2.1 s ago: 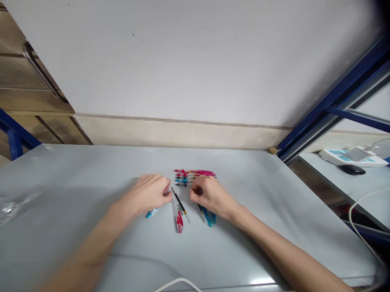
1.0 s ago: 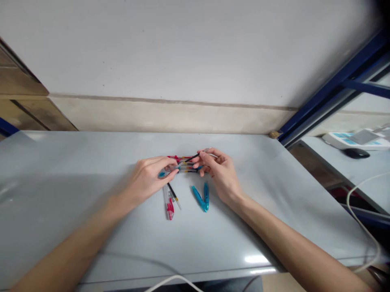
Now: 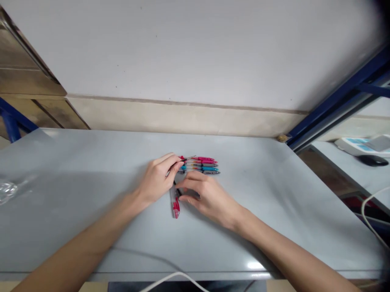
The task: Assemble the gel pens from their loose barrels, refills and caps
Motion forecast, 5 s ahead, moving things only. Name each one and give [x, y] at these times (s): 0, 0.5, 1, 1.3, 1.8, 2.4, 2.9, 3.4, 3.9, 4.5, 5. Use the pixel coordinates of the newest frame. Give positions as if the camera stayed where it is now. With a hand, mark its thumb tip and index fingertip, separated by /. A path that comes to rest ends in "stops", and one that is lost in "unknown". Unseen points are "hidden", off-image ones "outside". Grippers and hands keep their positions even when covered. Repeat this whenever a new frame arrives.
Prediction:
right hand: [181, 195]/[174, 192] [180, 196]/[176, 196] [179, 191]/[180, 195] [180, 188]/[181, 193] [180, 188]/[182, 191] [181, 190]/[184, 193] [182, 190]/[184, 192] [184, 190]/[184, 192] [185, 181]/[187, 182] [194, 172]/[198, 172] [193, 173]/[198, 173]

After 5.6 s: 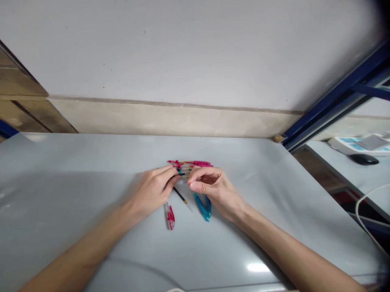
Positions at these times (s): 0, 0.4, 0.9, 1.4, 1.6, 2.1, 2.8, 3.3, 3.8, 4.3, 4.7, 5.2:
right hand: [189, 186]/[191, 184] [190, 185]/[193, 183] [194, 189]/[197, 187] [194, 190]/[198, 189] [193, 192]/[197, 191] [193, 194]/[200, 189] [192, 193]/[200, 190] [193, 178]/[195, 179] [201, 163]/[201, 167] [195, 170]/[196, 168] [192, 173]/[193, 172] [192, 172]/[194, 172]

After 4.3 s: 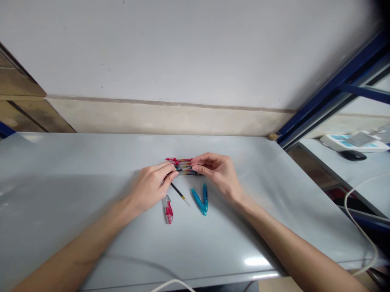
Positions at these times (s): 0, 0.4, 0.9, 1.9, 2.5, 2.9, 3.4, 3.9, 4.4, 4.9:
clear pen barrel with blue tip: [168, 175] [168, 176] [167, 176] [160, 179] [159, 177] [159, 178] [159, 178] [157, 179] [158, 178] [161, 177]
translucent blue pen cap section: [205, 197] [205, 197] [205, 197] [205, 197] [205, 197] [205, 197] [205, 197] [208, 196] [202, 172] [201, 172]
left hand: [175, 172]/[174, 179] [177, 173]/[176, 179] [175, 173]/[175, 179] [180, 178]/[182, 177] stops
right hand: [192, 165]/[193, 164] [189, 168]/[190, 167] [189, 168]/[191, 167] [190, 170]/[191, 175] [218, 181]/[221, 188] [220, 183]/[222, 186] [218, 178]/[224, 190] [207, 189]/[215, 194] [195, 168]/[195, 167] [195, 174]/[193, 171]

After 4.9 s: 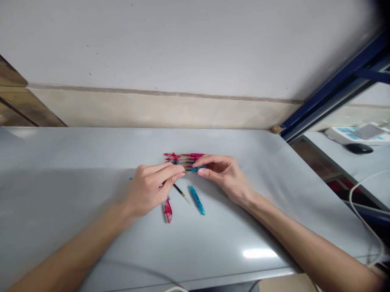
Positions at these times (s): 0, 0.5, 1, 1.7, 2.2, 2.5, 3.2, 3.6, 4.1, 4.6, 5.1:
clear pen barrel with blue tip: [158, 174] [160, 178] [160, 178] [159, 178] [159, 176] [159, 176] [168, 176] stops
translucent blue pen cap section: [202, 170] [200, 170] [204, 169] [203, 172] [201, 173] [200, 174] [196, 174] [201, 173] stops
left hand: [180, 172]/[184, 175] [183, 179]/[187, 179] [183, 178]/[185, 182] [183, 178]/[185, 181] [184, 176]/[186, 178] [183, 175]/[184, 177] [178, 176]/[194, 161] [181, 175]/[184, 174] stops
right hand: [196, 171]/[194, 167] [197, 171]/[196, 169] [206, 162]/[202, 173] [204, 166]/[199, 177] [195, 174]/[189, 173] [194, 174]/[189, 174] [197, 177]/[189, 175] [196, 175]/[194, 173] [193, 177]/[195, 176] [194, 174]/[192, 175] [194, 175]/[191, 170]

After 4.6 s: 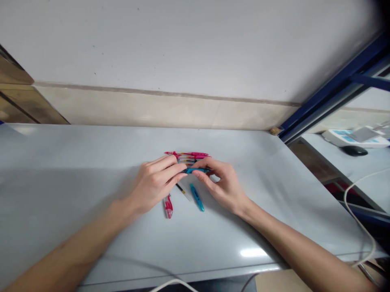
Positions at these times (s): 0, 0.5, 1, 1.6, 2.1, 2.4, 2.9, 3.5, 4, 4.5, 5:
clear pen barrel with blue tip: [171, 173] [170, 172] [170, 173] [170, 173] [169, 173] [171, 174] [172, 171] [176, 165] stops
translucent blue pen cap section: [200, 171] [199, 170] [199, 171] [199, 172] [199, 172] [201, 173] [202, 171] [208, 164] [207, 162] [209, 163] [211, 164]
left hand: [184, 173]/[187, 170] [184, 173]/[187, 171] [185, 174]/[186, 172] [185, 174]/[188, 173] [185, 174]/[187, 172] [186, 175]/[189, 173] [186, 172]/[190, 171] [177, 165]/[181, 162] stops
right hand: [194, 171]/[192, 172] [194, 171]/[192, 167] [195, 170]/[190, 170] [191, 174]/[191, 176] [193, 171]/[194, 175] [196, 167]/[199, 182] [198, 161]/[192, 176] [205, 154]/[214, 170] [203, 161]/[208, 164] [205, 164]/[204, 169] [206, 169]/[205, 171]

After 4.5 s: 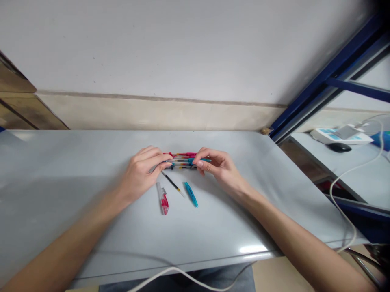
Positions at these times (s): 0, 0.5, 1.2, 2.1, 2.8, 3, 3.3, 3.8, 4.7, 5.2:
clear pen barrel with blue tip: [171, 162] [172, 162] [173, 163] [176, 165] [176, 165] [176, 165] [179, 164] [174, 166] [177, 173] [168, 171]
black gel ink refill: [177, 161] [179, 161] [180, 163] [183, 165] [183, 165] [183, 165] [184, 163] [180, 165] [182, 173] hidden
translucent blue pen cap section: [200, 161] [202, 162] [203, 163] [209, 166] [208, 166] [208, 165] [207, 163] [200, 165] [200, 175] hidden
clear pen barrel with red tip: [161, 198] [161, 198] [161, 198] [161, 198] [161, 198] [161, 198] [161, 198] [161, 198] [161, 198] [154, 193]
left hand: [170, 163]/[174, 161] [171, 164]/[176, 162] [171, 165]/[176, 163] [171, 168]/[176, 166] [170, 169]/[176, 165] [170, 169]/[176, 165] [172, 168]/[177, 166] [173, 166]/[174, 166] [163, 172]/[151, 184] [158, 179]/[148, 190]
right hand: [196, 162]/[196, 166] [196, 166]/[196, 168] [195, 168]/[198, 170] [199, 174]/[200, 172] [199, 173]/[201, 172] [198, 173]/[200, 172] [197, 164]/[194, 164] [191, 166]/[193, 164] [194, 176]/[197, 173] [170, 181]/[173, 179]

